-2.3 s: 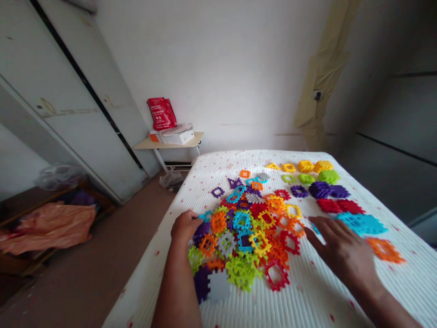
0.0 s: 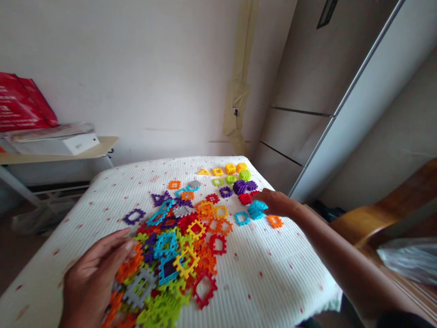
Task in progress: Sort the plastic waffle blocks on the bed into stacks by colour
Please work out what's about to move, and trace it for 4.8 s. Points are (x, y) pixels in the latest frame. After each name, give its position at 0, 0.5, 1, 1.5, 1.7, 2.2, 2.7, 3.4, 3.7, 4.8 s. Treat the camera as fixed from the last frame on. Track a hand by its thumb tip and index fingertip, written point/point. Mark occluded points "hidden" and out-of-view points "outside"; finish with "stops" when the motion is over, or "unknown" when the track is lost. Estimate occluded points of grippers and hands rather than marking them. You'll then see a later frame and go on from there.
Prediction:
light blue waffle block with cut-out: hidden hidden hidden (108, 265) (108, 265) (107, 263) (111, 244) (167, 252) (172, 263) hidden
left hand: (133, 242)/(126, 231) (133, 243)/(126, 233) (131, 242)/(125, 234) (77, 257)/(76, 255) (93, 258)/(87, 253) (96, 263)/(95, 262) (98, 252)/(93, 253) (154, 258)/(156, 260) (161, 260)/(165, 263) (137, 247)/(135, 243)
right hand: (266, 210)/(250, 201) (266, 214)/(248, 203) (264, 213)/(246, 204) (260, 212)/(248, 203) (249, 228)/(239, 218) (226, 257)/(217, 252) (226, 255)/(218, 252) (173, 281)/(169, 244) (175, 283)/(166, 254) (245, 222)/(239, 215)

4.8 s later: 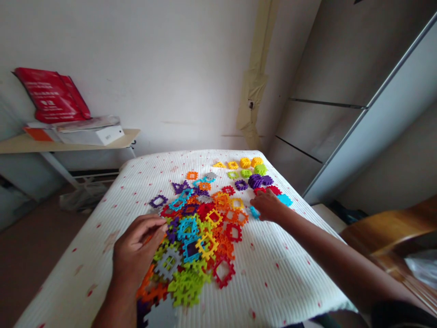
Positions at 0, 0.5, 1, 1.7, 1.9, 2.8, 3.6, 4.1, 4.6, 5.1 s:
light blue waffle block with cut-out: (188, 229) (188, 229) (188, 229) (181, 212) (185, 216) (187, 229) hidden hidden hidden hidden
left hand: (166, 227)/(164, 224) (166, 227)/(165, 224) (182, 235)/(185, 228) (174, 227)/(181, 223) (173, 227)/(181, 222) (182, 232)/(177, 215) (176, 227)/(173, 213) (177, 227)/(173, 213) (178, 231)/(181, 233) (171, 243)/(184, 233)
right hand: (261, 215)/(255, 207) (261, 216)/(255, 208) (259, 214)/(252, 209) (224, 227)/(227, 232) (224, 227)/(226, 231) (193, 233)/(180, 221) (262, 217)/(251, 204) (260, 218)/(252, 206) (262, 218)/(253, 208) (233, 228)/(236, 231)

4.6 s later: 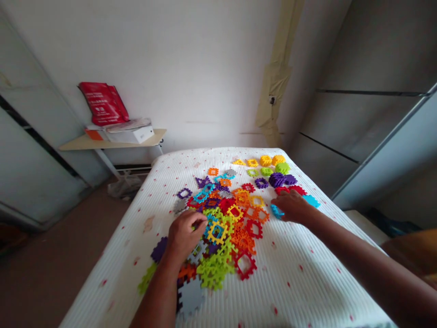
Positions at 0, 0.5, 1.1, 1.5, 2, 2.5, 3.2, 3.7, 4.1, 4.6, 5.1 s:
light blue square frame block: (211, 223) (211, 223) (215, 218) (214, 218) (208, 209) (208, 218) (251, 209) (276, 204) (280, 209) stops
left hand: (203, 221)/(206, 223) (197, 231)/(208, 223) (198, 230)/(209, 222) (201, 230)/(209, 230) (197, 214)/(200, 209) (202, 215)/(197, 203) (211, 220)/(202, 201) (205, 217)/(198, 201) (203, 214)/(192, 196) (201, 220)/(205, 216) (213, 230)/(216, 222)
right hand: (284, 217)/(274, 206) (254, 223)/(258, 227) (251, 225)/(252, 228) (250, 224)/(252, 229) (251, 224)/(250, 227) (233, 230)/(227, 217) (214, 230)/(207, 221) (278, 211)/(270, 202) (285, 213)/(277, 206) (286, 215)/(277, 207) (253, 226)/(258, 233)

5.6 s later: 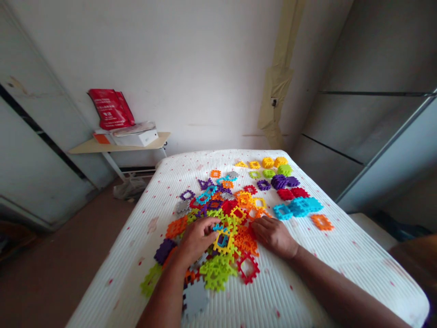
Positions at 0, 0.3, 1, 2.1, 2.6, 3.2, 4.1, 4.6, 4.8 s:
light blue square frame block: (221, 234) (213, 223) (209, 216) (227, 218) (281, 210) (279, 212) (276, 213) (283, 210) (283, 210)
left hand: (215, 233)/(221, 222) (209, 223)/(210, 212) (203, 219)/(203, 219) (208, 220)/(212, 219) (205, 218)/(207, 217) (205, 218)/(207, 218) (199, 214)/(200, 213) (196, 205)/(202, 204) (202, 204)/(203, 203)
right hand: (254, 231)/(253, 232) (253, 230)/(252, 231) (253, 229)/(252, 231) (227, 231)/(220, 211) (292, 212)/(278, 205) (287, 216)/(274, 207) (285, 220)/(272, 203) (254, 224)/(257, 229) (254, 225)/(255, 229)

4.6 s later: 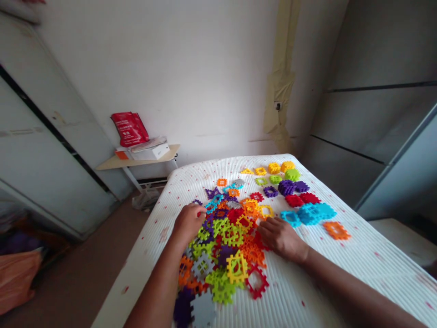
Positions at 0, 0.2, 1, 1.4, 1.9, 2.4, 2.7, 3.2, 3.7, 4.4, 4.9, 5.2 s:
light blue square frame block: (213, 205) (214, 205) (216, 220) (222, 224) (221, 236) (286, 214) (288, 216) stops
solid purple waffle block: (227, 256) (227, 256) (227, 256) (227, 256) (227, 256) (227, 256) (227, 256) (227, 256) (225, 253) (223, 247) (212, 222) (210, 217)
left hand: (203, 215)/(208, 213) (209, 214)/(210, 212) (208, 213)/(209, 208) (216, 220)/(211, 206) (222, 224)/(213, 205) (213, 219)/(211, 210) (214, 221)/(213, 213) (213, 221)/(213, 213) (219, 261)/(229, 244) (222, 250)/(225, 245) (213, 224)/(210, 220) (208, 220)/(206, 216)
right hand: (260, 234)/(264, 239) (260, 234)/(262, 238) (258, 234)/(260, 237) (243, 236)/(236, 222) (223, 235)/(217, 226) (288, 220)/(281, 209) (294, 223)/(286, 214) (295, 224)/(285, 214) (269, 228)/(265, 224) (257, 240)/(257, 241) stops

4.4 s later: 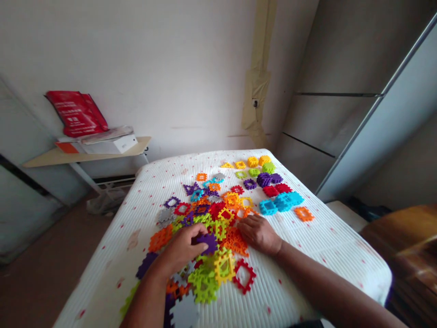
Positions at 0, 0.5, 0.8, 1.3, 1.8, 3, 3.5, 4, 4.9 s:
solid purple waffle block: (206, 243) (192, 219) (190, 214) (198, 220) (226, 198) (276, 177) stops
left hand: (204, 247)/(207, 241) (194, 220)/(190, 217) (189, 216)/(186, 213) (195, 220)/(183, 200) (192, 216)/(180, 200) (189, 215)/(183, 209) (182, 218)/(189, 213) (184, 224)/(183, 220) (162, 219)/(169, 212)
right hand: (239, 231)/(239, 232) (240, 230)/(238, 231) (241, 229)/(239, 231) (206, 231)/(197, 214) (230, 208)/(221, 194) (278, 181)/(273, 175) (256, 196)/(252, 195) (234, 225)/(233, 224) (234, 225)/(232, 224)

